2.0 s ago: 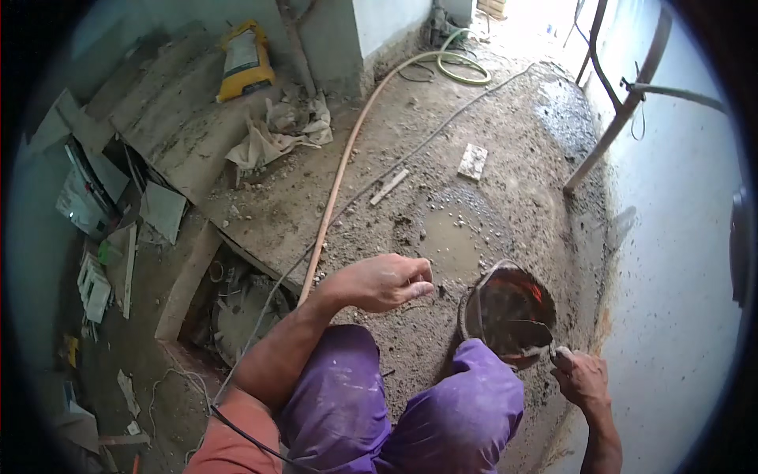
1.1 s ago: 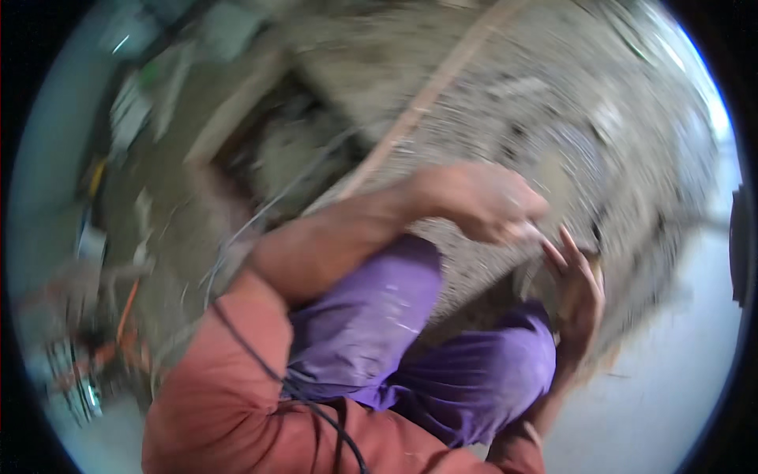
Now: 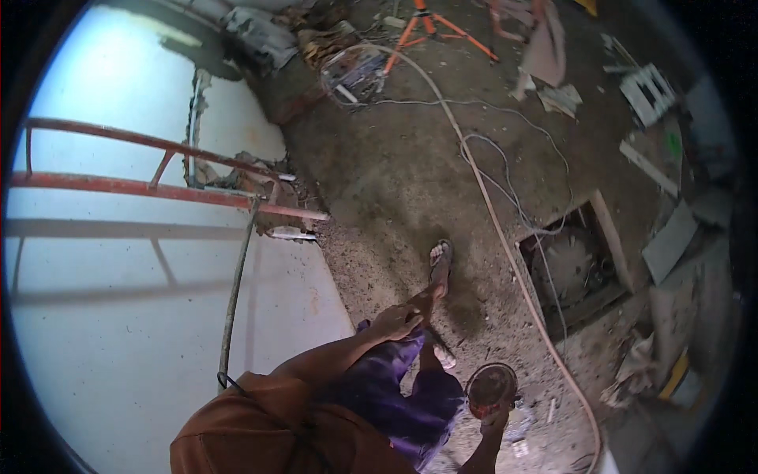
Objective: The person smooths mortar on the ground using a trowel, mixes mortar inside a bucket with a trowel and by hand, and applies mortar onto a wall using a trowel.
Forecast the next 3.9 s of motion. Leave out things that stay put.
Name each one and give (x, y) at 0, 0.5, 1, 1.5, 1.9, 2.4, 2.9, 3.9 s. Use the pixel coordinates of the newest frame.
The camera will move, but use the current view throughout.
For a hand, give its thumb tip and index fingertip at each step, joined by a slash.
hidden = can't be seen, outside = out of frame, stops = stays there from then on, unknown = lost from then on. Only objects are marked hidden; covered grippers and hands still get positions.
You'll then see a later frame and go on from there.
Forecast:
round orange mortar-stained bucket with wire handle: (491, 390) (502, 247) (396, 109) (293, 65) (257, 61) (261, 74) (266, 117) (305, 163)
pointed steel trowel with wooden handle: (501, 393) (529, 246) (422, 114) (314, 77) (275, 72) (272, 97) (277, 111) (342, 144)
left hand: (422, 319)/(415, 308) (383, 280)/(386, 285) (380, 225)/(383, 234) (358, 154)/(358, 162) (331, 137)/(337, 146) (283, 102)/(287, 107) (293, 123)/(302, 125) (315, 184)/(325, 183)
right hand: (507, 401)/(505, 399) (516, 274)/(523, 271) (423, 137)/(429, 134) (317, 83)/(327, 84) (276, 71)/(286, 72) (271, 91)/(287, 91) (282, 107)/(287, 109) (338, 140)/(340, 140)

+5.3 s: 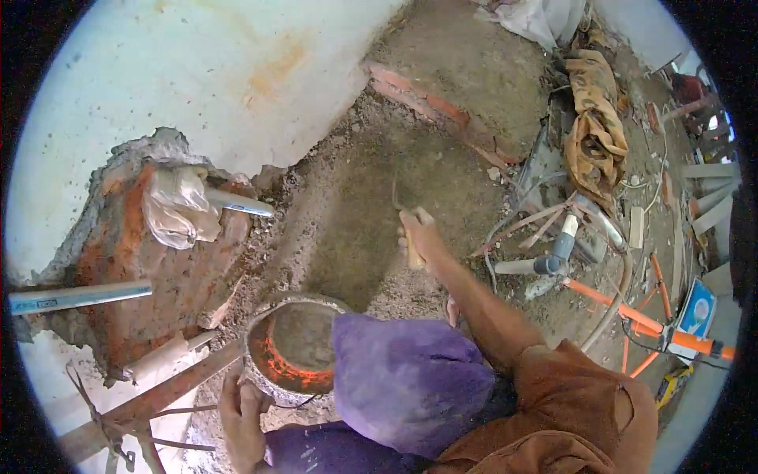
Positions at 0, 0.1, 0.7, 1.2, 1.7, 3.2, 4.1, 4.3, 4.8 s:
pointed steel trowel with wooden handle: (399, 206) (405, 189) (416, 182) (412, 156) (422, 115) (380, 116) (395, 141) (402, 111) (431, 125)
left hand: (234, 380)/(234, 365) (238, 379)/(228, 359) (229, 375)/(219, 354) (236, 366)/(218, 344) (238, 363)/(221, 339) (225, 365)/(215, 341) (225, 360)/(215, 341) (230, 357)/(219, 336) (227, 369)/(217, 346)
right hand: (401, 214)/(400, 216) (406, 199)/(407, 206) (417, 188)/(417, 193) (394, 144)/(391, 153) (421, 147)/(428, 135) (383, 158)/(384, 157) (409, 166)/(411, 159) (409, 155)/(410, 154) (433, 158)/(436, 155)

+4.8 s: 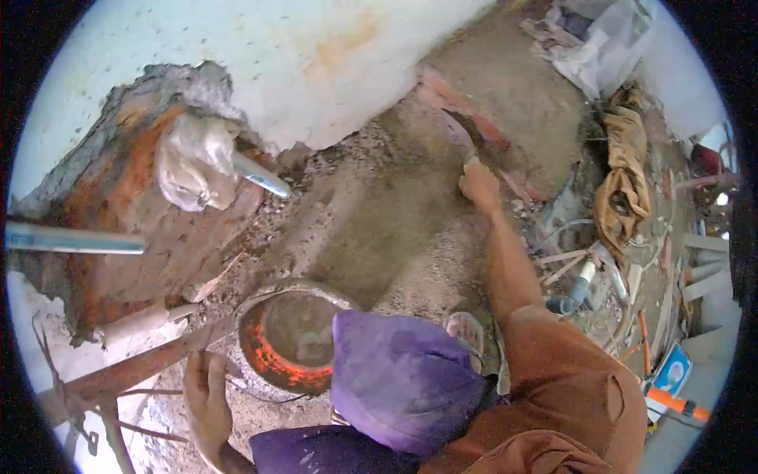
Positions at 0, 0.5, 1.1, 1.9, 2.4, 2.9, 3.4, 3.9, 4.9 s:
round orange mortar-stained bucket with wire handle: (294, 337) (292, 340) (291, 345) (290, 352) (293, 346) (300, 339) stops
pointed steel trowel with wooden handle: (465, 145) (414, 200) (372, 161) (336, 279) (308, 298) (425, 136) (385, 166) (400, 182) (386, 204)
left hand: (215, 358)/(206, 329) (214, 362)/(204, 337) (213, 378)/(201, 351) (216, 356)/(198, 340) (213, 359)/(195, 345) (218, 360)/(204, 350) (214, 353)/(209, 344) (215, 357)/(212, 351) (215, 353)/(215, 348)
right hand: (460, 177)/(462, 175) (388, 205)/(391, 208) (369, 167)/(380, 172) (384, 301)/(381, 292) (367, 308)/(358, 286) (416, 163)/(422, 157) (389, 206)/(394, 188) (402, 223)/(408, 201) (391, 231)/(402, 215)

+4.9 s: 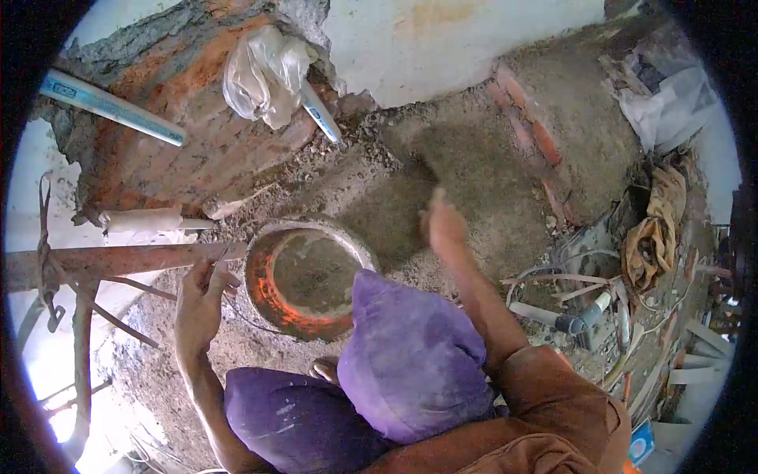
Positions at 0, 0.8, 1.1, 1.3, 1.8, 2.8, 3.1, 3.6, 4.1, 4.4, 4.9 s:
round orange mortar-stained bucket with wire handle: (310, 278) (311, 277) (313, 277) (310, 277) (310, 277) (291, 299) (294, 300) (306, 276) (303, 281) (302, 283) (321, 268)
pointed steel trowel with wooden handle: (432, 180) (445, 155) (486, 136) (467, 150) (424, 162) (417, 131) (409, 156) (419, 175) (389, 156) (387, 160) (308, 223)
left hand: (222, 265)/(223, 262) (225, 270)/(225, 262) (225, 272)/(227, 260) (227, 268)/(229, 257) (229, 269)/(230, 265) (236, 264)/(225, 258) (239, 257)/(223, 244) (225, 272)/(217, 253) (222, 269)/(216, 254) (225, 265)/(220, 255) (261, 257)/(258, 254)
right hand: (429, 207)/(444, 195) (434, 191)/(451, 175) (465, 163)/(484, 155) (451, 180)/(467, 173) (440, 192)/(451, 176) (444, 139)/(443, 124) (425, 169)/(433, 138) (440, 187)/(455, 183) (416, 152)/(423, 147) (422, 170)/(431, 158) (323, 224)/(322, 216)

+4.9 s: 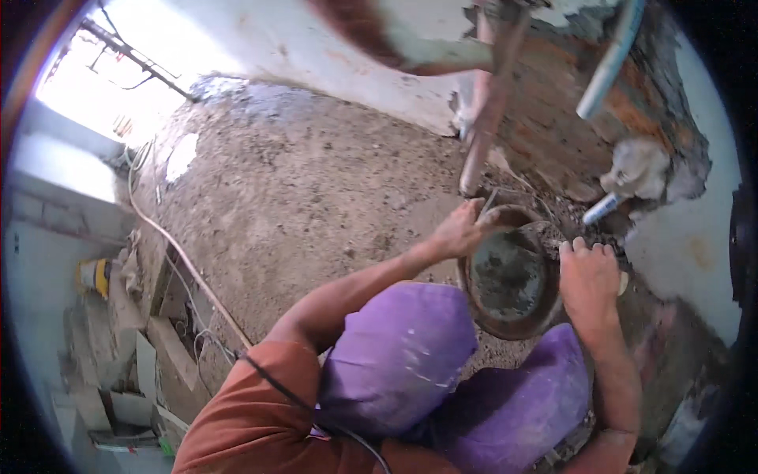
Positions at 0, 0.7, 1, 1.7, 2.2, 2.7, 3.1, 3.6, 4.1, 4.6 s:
round orange mortar-stained bucket with wire handle: (512, 271) (509, 267) (511, 268) (507, 266) (503, 267) (508, 266) (506, 268) (508, 267) (509, 259) (483, 249)
pointed steel trowel with wooden handle: (563, 249) (540, 266) (529, 293) (540, 256) (518, 267) (536, 246) (531, 257) (512, 308) (524, 265) (521, 277)
left hand: (497, 215)/(483, 206) (488, 208)/(485, 210) (481, 206)/(481, 211) (474, 206)/(475, 211) (475, 208)/(474, 213) (477, 207)/(476, 215) (477, 207)/(477, 212) (479, 208)/(475, 215) (479, 208)/(477, 207) (452, 206)/(454, 198)
right hand: (570, 262)/(573, 257) (542, 275)/(543, 278) (522, 311)/(534, 311) (548, 285)/(552, 275) (544, 294)/(543, 289) (549, 262)/(552, 262) (533, 278)/(534, 272) (523, 310)/(532, 306) (521, 282)/(523, 279) (522, 288)/(525, 288)

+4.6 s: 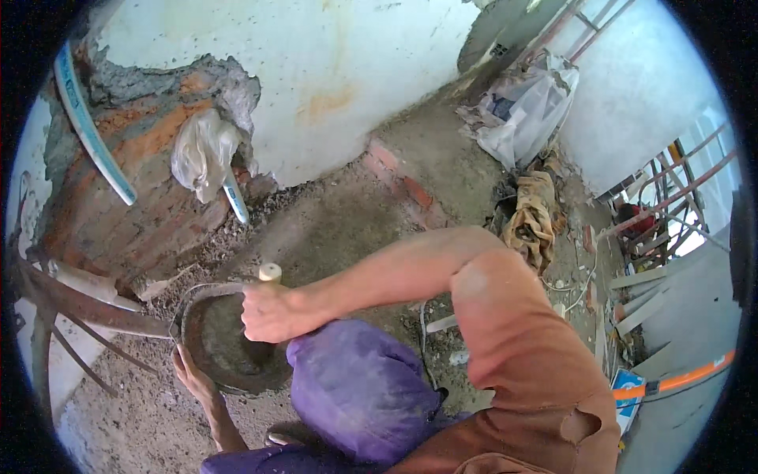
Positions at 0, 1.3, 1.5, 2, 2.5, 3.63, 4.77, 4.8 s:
round orange mortar-stained bucket with wire handle: (235, 338) (251, 324) (235, 341) (230, 344) (250, 343) (383, 220) (483, 120) (485, 119)
pointed steel trowel with wooden handle: (259, 326) (273, 313) (257, 329) (251, 304) (261, 284) (535, 375) (593, 188) (597, 180)
left hand: (185, 353)/(182, 344) (194, 342)/(187, 336) (192, 360)/(180, 346) (190, 361)/(174, 347) (185, 343)/(186, 340) (341, 151)/(331, 203) (485, 107)/(466, 123) (483, 104)/(464, 120)
right hand: (270, 329)/(271, 324) (290, 323)/(289, 322) (275, 343)/(272, 333) (272, 304)/(271, 299) (305, 276)/(290, 273) (563, 409)/(557, 421) (615, 200)/(610, 211) (613, 187)/(608, 199)

